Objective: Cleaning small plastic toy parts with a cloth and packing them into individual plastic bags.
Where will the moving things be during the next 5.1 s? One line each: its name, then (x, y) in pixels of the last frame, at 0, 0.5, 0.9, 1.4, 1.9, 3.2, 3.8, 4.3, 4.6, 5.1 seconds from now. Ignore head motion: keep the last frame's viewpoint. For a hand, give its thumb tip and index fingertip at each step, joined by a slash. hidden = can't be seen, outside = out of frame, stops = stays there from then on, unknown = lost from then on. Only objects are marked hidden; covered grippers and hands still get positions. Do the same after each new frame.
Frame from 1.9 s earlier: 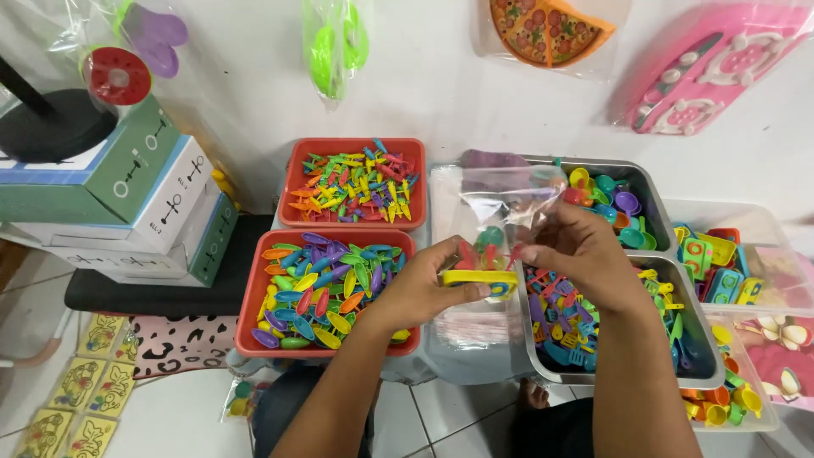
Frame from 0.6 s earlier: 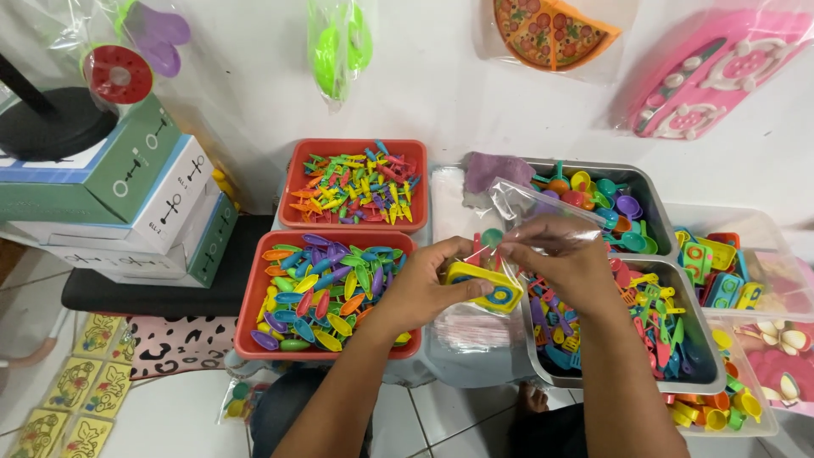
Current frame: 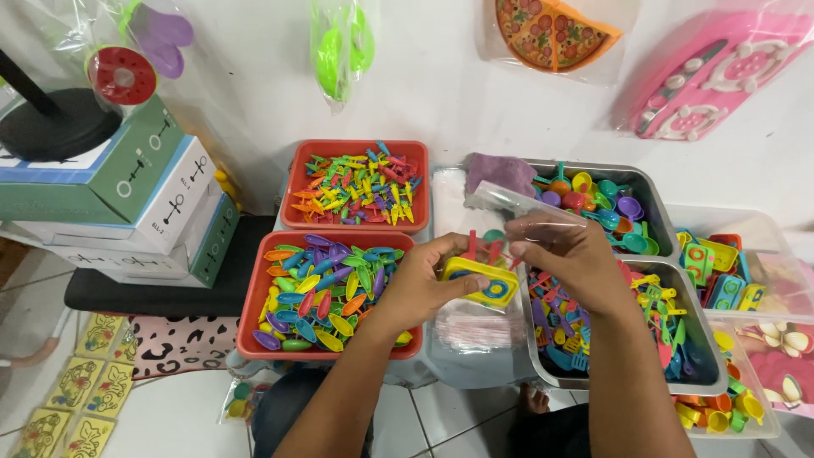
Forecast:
clear plastic bag: (515, 239) (505, 235) (509, 238) (520, 240) (515, 231) (468, 266) (444, 278) (456, 271) (464, 275) (479, 285)
yellow toy stove with blue burners: (481, 281) (484, 282) (493, 280) (495, 285) (492, 263) (463, 319) (445, 326) (452, 321) (459, 327) (470, 327)
red toy tongs: (483, 248) (482, 244) (485, 241) (496, 249) (496, 236) (461, 296) (440, 301) (450, 297) (458, 302) (472, 303)
blue toy tongs: hidden hidden hidden hidden hidden (454, 265) (494, 242) (541, 215) (580, 192) (523, 230)
left hand: (484, 286)/(483, 256) (487, 284)/(480, 237) (488, 302)/(492, 265) (491, 308)/(495, 269) (488, 289)/(486, 245) (456, 235)/(465, 225) (448, 227)/(458, 215) (448, 221)/(459, 211) (457, 236)/(468, 223) (483, 263)/(488, 247)
right hand: (512, 251)/(511, 233) (526, 239)/(529, 222) (522, 243)/(528, 227) (523, 242)/(524, 221) (520, 241)/(515, 225) (546, 201)/(513, 207) (472, 264)/(470, 243) (488, 232)/(481, 209) (618, 194)/(624, 180) (530, 245)/(539, 223)

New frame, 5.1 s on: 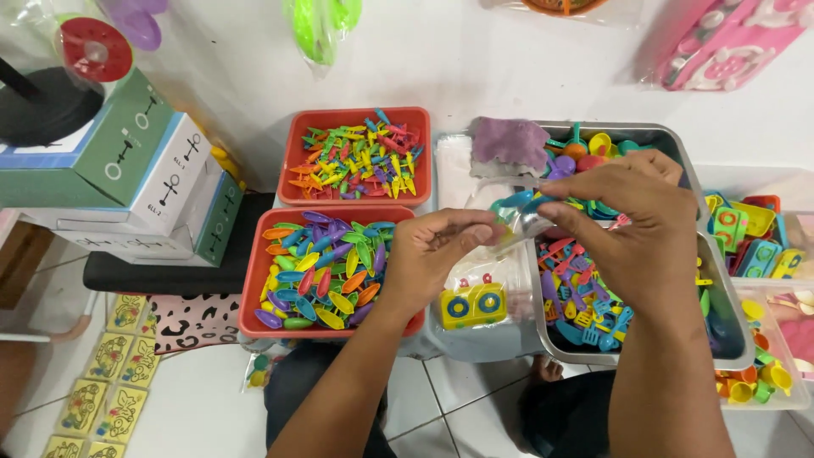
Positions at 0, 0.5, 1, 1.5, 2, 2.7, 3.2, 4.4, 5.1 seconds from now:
clear plastic bag: (481, 261) (474, 258) (482, 246) (495, 243) (513, 235) (544, 184) (515, 169) (485, 133) (395, 102)
yellow toy stove with blue burners: (472, 305) (468, 304) (469, 309) (478, 313) (481, 296) (488, 260) (495, 268) (481, 238) (423, 196)
red toy tongs: (474, 280) (470, 279) (471, 286) (487, 294) hidden hidden hidden (487, 210) (432, 165)
blue toy tongs: (519, 204) (488, 215) (478, 211) (492, 233) (504, 233) (495, 239) (489, 243) (461, 238) (385, 205)
left hand: (486, 236)/(491, 219) (481, 236)/(486, 214) (468, 227)/(476, 209) (493, 272)/(505, 259) (499, 283)/(509, 257) (486, 277)/(496, 261) (492, 291)/(502, 255) (480, 249)/(482, 238) (426, 206)/(418, 222)
right hand: (536, 216)/(546, 190) (515, 221)/(515, 197) (506, 252)/(549, 123) (539, 201)/(539, 176) (532, 211)/(534, 194) (523, 212)/(519, 203) (505, 236)/(503, 218) (530, 196)/(517, 179) (509, 226)/(491, 214)

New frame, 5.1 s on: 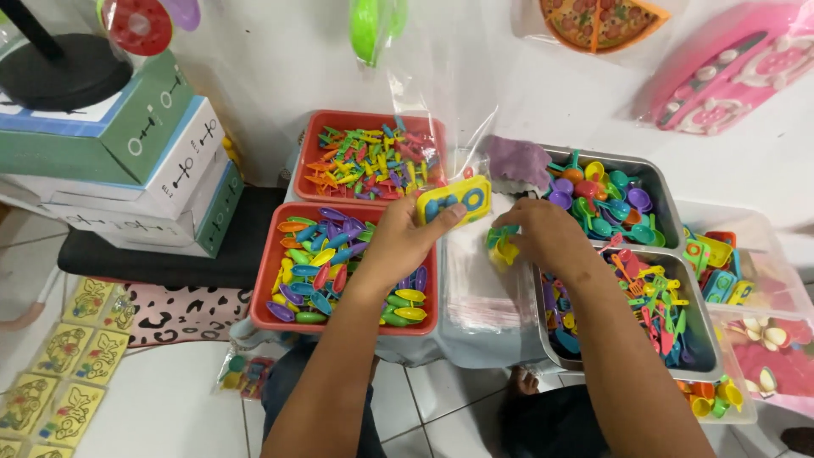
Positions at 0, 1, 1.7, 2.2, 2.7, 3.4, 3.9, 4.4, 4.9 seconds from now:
clear plastic bag: (439, 114) (546, 176) (545, 261) (500, 237) (512, 265) (519, 264) (503, 279) (501, 289) (501, 290)
yellow toy stove with blue burners: (454, 202) (509, 272) (515, 348) (488, 314) (503, 312) (508, 316) (488, 342) stops
red toy tongs: (466, 174) (521, 254) (525, 329) (495, 292) (518, 294) (519, 302) (494, 323) (496, 330) (497, 330)
green toy tongs: (500, 235) (569, 219) (646, 222) (587, 215) (591, 222) (577, 244) (566, 214) (542, 218) (540, 217)
left hand: (458, 212)/(445, 226) (510, 290)/(508, 255) (532, 289)/(545, 280) (501, 239)/(508, 237) (521, 266)/(536, 232) (530, 265)/(543, 236) (512, 251)/(522, 237) (517, 260)/(525, 247) (521, 264)/(522, 248)
right hand: (516, 240)/(499, 228) (589, 233)/(587, 215) (669, 224)/(664, 196) (595, 227)/(595, 195) (602, 229)/(609, 204) (591, 262)/(597, 226) (582, 229)/(586, 208) (551, 228)/(555, 199) (550, 227)/(552, 201)

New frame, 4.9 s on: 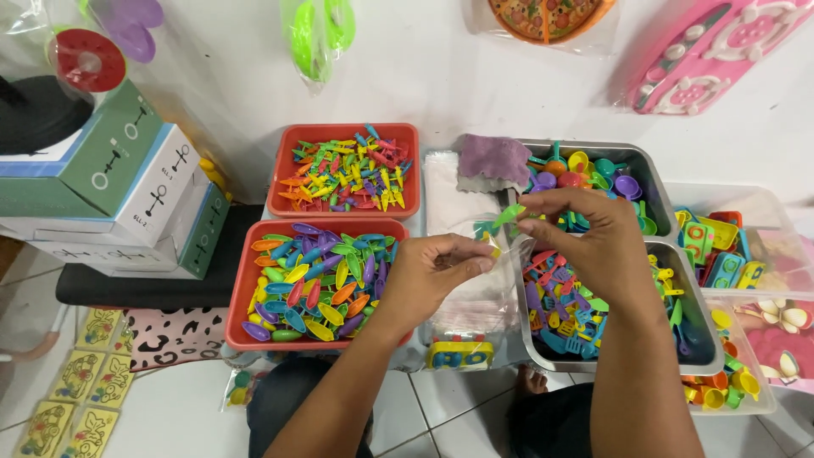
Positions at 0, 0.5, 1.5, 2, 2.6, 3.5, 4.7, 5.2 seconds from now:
clear plastic bag: (471, 295) (468, 290) (466, 283) (466, 265) (501, 241) (513, 206) (511, 202) (519, 189)
yellow toy stove with blue burners: (460, 355) (460, 356) (461, 348) (460, 338) (469, 308) (477, 294) (481, 280) (478, 276)
red toy tongs: (468, 337) (465, 336) (464, 328) (465, 319) hidden hidden hidden hidden
green toy tongs: (506, 218) (501, 238) (492, 244) (482, 255) (517, 237) (505, 271) (489, 251) (482, 256)
left hand: (489, 267)/(490, 251) (483, 259)/(488, 242) (473, 241)/(479, 221) (478, 257)/(465, 198) (485, 287)/(495, 269) (479, 287)/(492, 263) (481, 296)/(488, 230) (478, 291)/(482, 225)
right hand: (517, 227)/(517, 201) (517, 228)/(502, 221) (506, 234)/(500, 207) (490, 268)/(490, 245) (526, 221)/(523, 204) (529, 227)/(522, 210) (511, 260)/(511, 252) (507, 261)/(506, 242)

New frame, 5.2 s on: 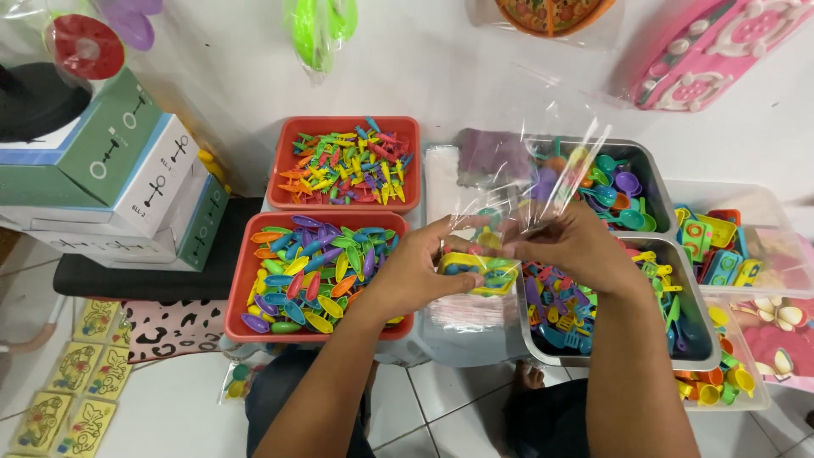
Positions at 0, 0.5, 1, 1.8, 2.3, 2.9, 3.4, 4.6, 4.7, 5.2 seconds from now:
clear plastic bag: (521, 184) (504, 158) (495, 152) (464, 223) (458, 228) (479, 248) (494, 245) (483, 241) stops
yellow toy stove with blue burners: (480, 271) (472, 248) (474, 249) (452, 288) (446, 291) (458, 293) (471, 293) (469, 303) (468, 301) (470, 295)
yellow toy pot: (490, 238) (490, 238) (490, 238) (490, 238) (482, 244) (562, 200) (562, 206) (466, 240) stops
left hand: (479, 286)/(484, 221) (477, 269)/(472, 212) (476, 266)/(477, 217) (444, 214)/(451, 195) (450, 217)/(460, 206) (469, 235)/(473, 218) (492, 258)/(493, 237) (483, 255)/(493, 218) (479, 245)/(487, 209) (464, 235)/(477, 201)
right hand: (508, 257)/(508, 238) (495, 271)/(488, 227) (496, 256)/(490, 224) (522, 218)/(519, 201) (500, 235)/(504, 232) (582, 201)/(622, 171) (561, 207)/(581, 190) (506, 240)/(550, 142) (506, 225)/(511, 208) (519, 215)/(523, 207)

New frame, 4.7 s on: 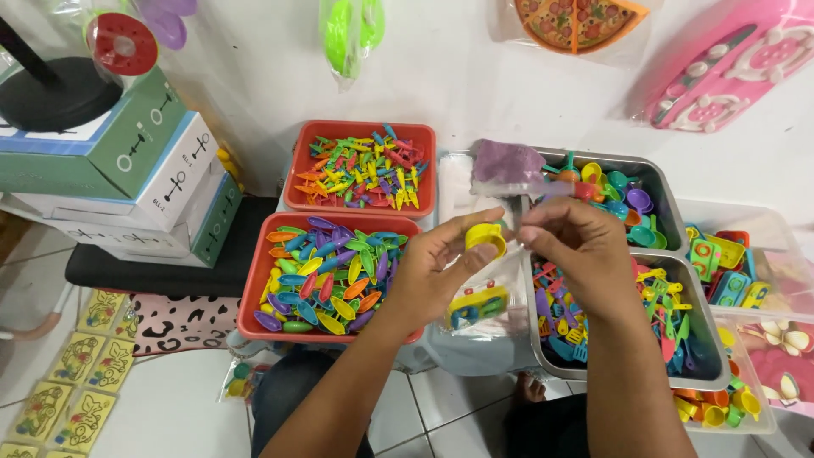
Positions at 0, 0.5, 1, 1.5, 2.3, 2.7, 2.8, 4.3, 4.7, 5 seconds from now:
clear plastic bag: (496, 252) (493, 250) (491, 259) (524, 215) (462, 183) (474, 176) (469, 176) (557, 238) (545, 231) (563, 227)
yellow toy stove with blue burners: (478, 308) (481, 302) (472, 304) (482, 288) (466, 271) (464, 276) (463, 276) (499, 307) (498, 310) (499, 315)
yellow toy pot: (485, 240) (489, 241) (480, 253) (481, 280) (439, 237) (432, 249) (430, 249) (496, 282) stops
teal toy pan: (493, 227) (493, 227) (493, 227) (493, 227) hidden hidden hidden (600, 235) (577, 219) (558, 243)
left hand: (493, 253)/(501, 218) (479, 242)/(491, 210) (473, 243)/(488, 224) (504, 316)/(502, 219) (477, 247)/(470, 222) (470, 255)/(467, 229) (470, 252)/(465, 227) (515, 303)/(507, 273) (517, 300)/(511, 273) (515, 301)/(515, 271)
right hand: (518, 234)/(523, 218) (531, 224)/(536, 217) (526, 250)/(529, 238) (514, 247)/(523, 237) (508, 236)/(501, 237) (499, 227)/(507, 234) (501, 247)/(507, 233) (621, 218)/(645, 202) (632, 188)/(630, 162) (618, 189)/(612, 182)

